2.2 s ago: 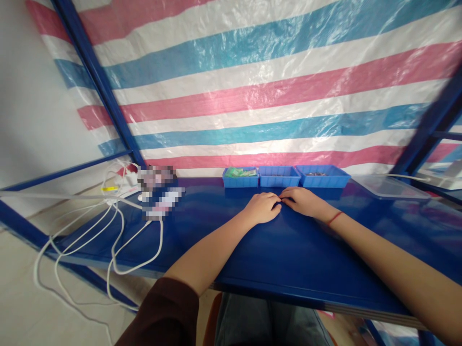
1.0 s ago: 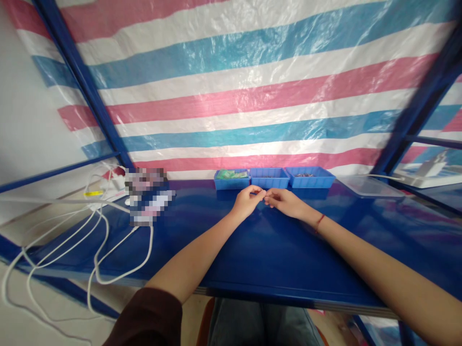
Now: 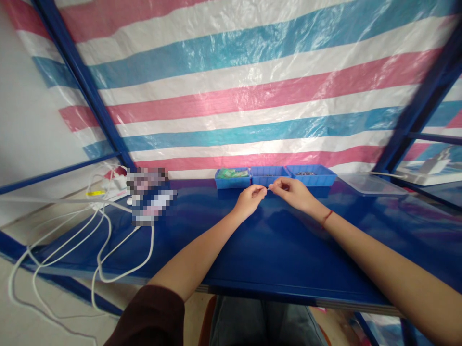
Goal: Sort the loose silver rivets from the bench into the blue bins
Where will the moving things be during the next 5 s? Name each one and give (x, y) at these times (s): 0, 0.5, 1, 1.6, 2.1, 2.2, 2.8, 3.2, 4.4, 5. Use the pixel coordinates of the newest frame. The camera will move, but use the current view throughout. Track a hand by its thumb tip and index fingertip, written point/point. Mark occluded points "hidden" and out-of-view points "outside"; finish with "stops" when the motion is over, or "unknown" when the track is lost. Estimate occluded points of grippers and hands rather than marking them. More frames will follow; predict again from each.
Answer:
blue plastic bin: (233, 180) (233, 180) (233, 180) (233, 180) (233, 180) (233, 179) (238, 195) (242, 200) (281, 195) (285, 197)
pile of small green bags: (233, 173) (233, 173) (233, 173) (233, 173) (233, 173) (232, 174) (241, 189) (245, 194) (266, 195) (264, 218)
single silver rivet: (268, 188) (307, 170) hidden hidden hidden hidden hidden hidden hidden hidden
left hand: (265, 191)/(266, 191) (267, 195)/(269, 195) (266, 200)/(262, 208) (269, 205)/(266, 210) (244, 188)/(242, 176) (241, 187)/(239, 177) (242, 179)/(236, 174) (244, 184)/(242, 185) (274, 198)/(266, 175) (274, 201)/(270, 178)
right hand: (269, 187)/(274, 192) (308, 170)/(309, 168) (263, 204)/(267, 208) (266, 206)/(271, 211) (266, 207)/(268, 209) (267, 207)/(268, 209) (263, 209)/(264, 188) (263, 213)/(262, 186) (276, 194)/(278, 162) (276, 198)/(275, 161)

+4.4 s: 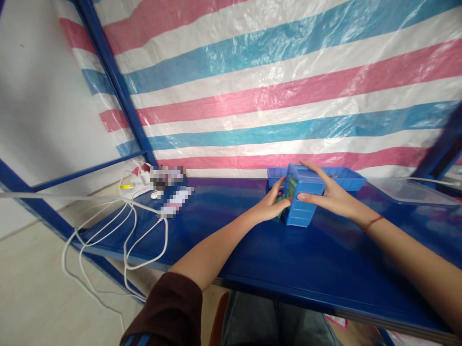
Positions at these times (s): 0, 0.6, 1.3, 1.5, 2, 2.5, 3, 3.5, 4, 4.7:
blue plastic bin: (303, 196) (309, 199) (335, 169) (342, 161) (278, 146) (235, 172) (241, 178) (242, 177) (250, 177) (249, 178)
pile of small green bags: (288, 195) (284, 219) (299, 216) (293, 216) (293, 216) (293, 216) (289, 217) (287, 217) (287, 217) (287, 213)
left hand: (295, 199)/(286, 176) (295, 203)/(291, 178) (306, 214)/(305, 201) (309, 205)/(305, 181) (269, 171)/(267, 163) (233, 180)/(235, 174) (235, 184)/(240, 178) (238, 180)/(237, 177) (245, 180)/(244, 174) (296, 226)/(291, 194)
right hand: (298, 195)/(301, 162) (298, 199)/(297, 161) (326, 190)/(324, 152) (323, 189)/(336, 140) (309, 189)/(312, 162) unknown

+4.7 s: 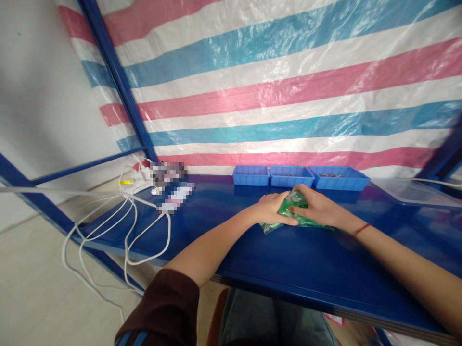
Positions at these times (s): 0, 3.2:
left hand: (298, 224)/(293, 193) (308, 224)/(305, 209)
right hand: (291, 206)/(291, 197) (304, 181)/(303, 174)

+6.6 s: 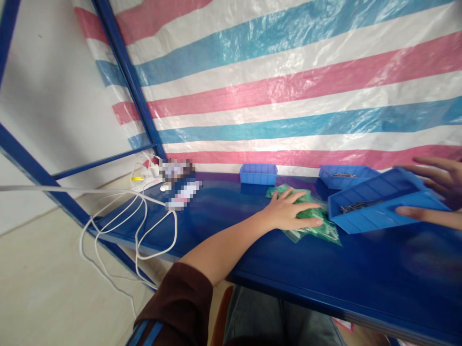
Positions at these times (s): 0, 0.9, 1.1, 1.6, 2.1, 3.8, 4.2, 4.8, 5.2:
blue plastic bin: hidden (351, 189) (354, 189) (351, 187) (335, 187) (329, 146) (314, 157) (293, 173) (291, 173)
left hand: (322, 224)/(319, 206) (310, 206)/(315, 192) (300, 198)/(305, 194) (313, 213)/(303, 196) (296, 193)/(297, 187) (301, 189)/(300, 180) (256, 178)/(254, 171) (244, 173)/(242, 174) (244, 173)/(243, 173)

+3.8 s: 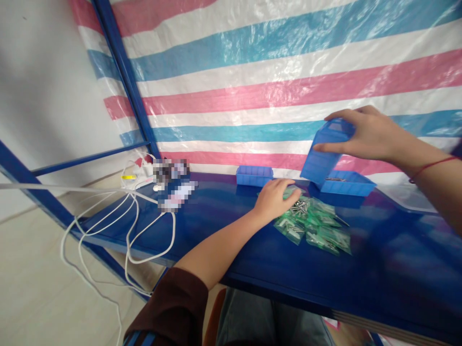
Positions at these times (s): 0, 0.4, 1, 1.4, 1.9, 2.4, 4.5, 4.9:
blue plastic bin: (326, 152) (315, 160) (291, 175) (290, 175) (295, 174) (296, 178) stops
blue plastic bin: (346, 184) (346, 184) (346, 184) (346, 184) (346, 184) (346, 184) hidden (371, 194)
large bunch of silver rivets: (337, 180) hidden hidden hidden hidden hidden hidden (365, 192)
left hand: (298, 192)/(297, 183) (253, 180)/(251, 173) (241, 175)/(239, 175) (241, 174)/(240, 175) (243, 176)/(241, 171) (245, 178)/(242, 171) (311, 223)/(308, 205) unknown
right hand: (314, 148)/(324, 122) (316, 156)/(324, 142) (302, 178)/(303, 176) (306, 178)/(307, 178) (311, 177)/(310, 176) (310, 183)/(309, 182) unknown

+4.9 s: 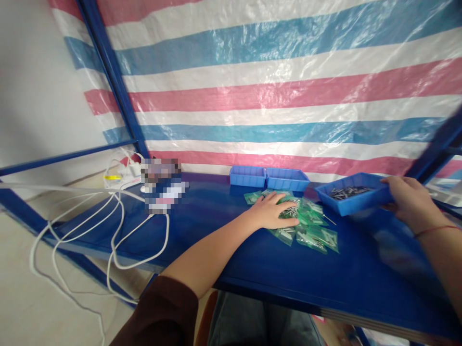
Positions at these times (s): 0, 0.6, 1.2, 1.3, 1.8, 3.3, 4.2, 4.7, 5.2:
blue plastic bin: (355, 194) (336, 195) (309, 187) (303, 186) (289, 178) (289, 180) (320, 174) (345, 169) (336, 182)
large bunch of silver rivets: (349, 192) (320, 203) (300, 205) (297, 206) (293, 210) (302, 210) stops
right hand: (381, 180)/(378, 177) (347, 177)/(351, 170) (308, 172)/(307, 163) (302, 173)/(300, 163) (286, 180)/(284, 170) (293, 190)/(285, 178) (330, 177)/(325, 161) (378, 165)/(374, 161) (367, 174)/(355, 174)

